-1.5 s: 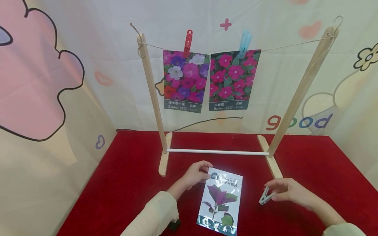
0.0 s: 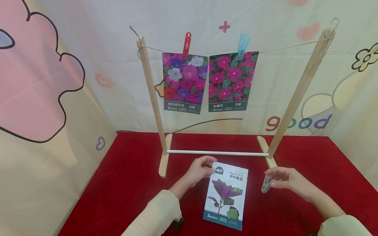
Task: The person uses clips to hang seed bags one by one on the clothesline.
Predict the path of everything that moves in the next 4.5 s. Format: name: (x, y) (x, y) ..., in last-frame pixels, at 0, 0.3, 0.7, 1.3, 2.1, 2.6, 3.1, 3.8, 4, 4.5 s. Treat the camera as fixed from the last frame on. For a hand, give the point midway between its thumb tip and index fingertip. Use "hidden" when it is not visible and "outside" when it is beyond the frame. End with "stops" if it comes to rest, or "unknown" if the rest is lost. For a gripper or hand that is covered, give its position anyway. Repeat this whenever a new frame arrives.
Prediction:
white seed bag with purple perilla picture: (226, 195) (226, 190) (228, 185) (228, 179) (231, 171) (234, 165) (237, 161) (240, 152) (241, 150) (244, 142)
grey clothespin: (266, 184) (268, 179) (269, 174) (270, 168) (273, 155) (276, 148) (281, 141) (283, 129) (284, 125) (289, 113)
left hand: (216, 161) (217, 158) (217, 153) (217, 149) (218, 141) (221, 137) (223, 132) (225, 124) (225, 121) (227, 115)
right hand: (265, 174) (265, 170) (265, 166) (267, 159) (270, 149) (275, 142) (278, 135) (281, 124) (282, 120) (287, 110)

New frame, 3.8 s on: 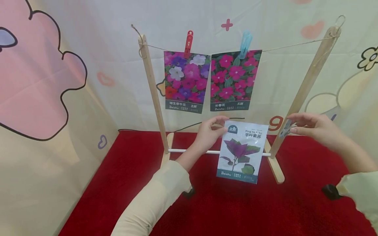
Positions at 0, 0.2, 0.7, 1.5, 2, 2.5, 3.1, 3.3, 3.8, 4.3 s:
white seed bag with purple perilla picture: (242, 151) (242, 150) (246, 142) (251, 131) (257, 127) (260, 121) (262, 114) (264, 112) (270, 107) (274, 103)
grey clothespin: (286, 129) (287, 125) (292, 113) (297, 98) (300, 88) (301, 80) (306, 70) (306, 66) (308, 59) (314, 50)
left hand: (227, 123) (226, 121) (228, 114) (233, 105) (238, 101) (241, 96) (242, 91) (244, 88) (249, 84) (253, 80)
right hand: (283, 124) (285, 120) (290, 109) (295, 95) (297, 86) (298, 78) (304, 67) (303, 64) (305, 58) (310, 48)

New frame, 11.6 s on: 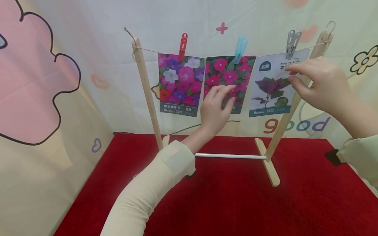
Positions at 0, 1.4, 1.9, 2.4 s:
left hand: (233, 93) (208, 123) (196, 129) (184, 135)
right hand: (283, 76) (277, 111) (277, 121) (278, 129)

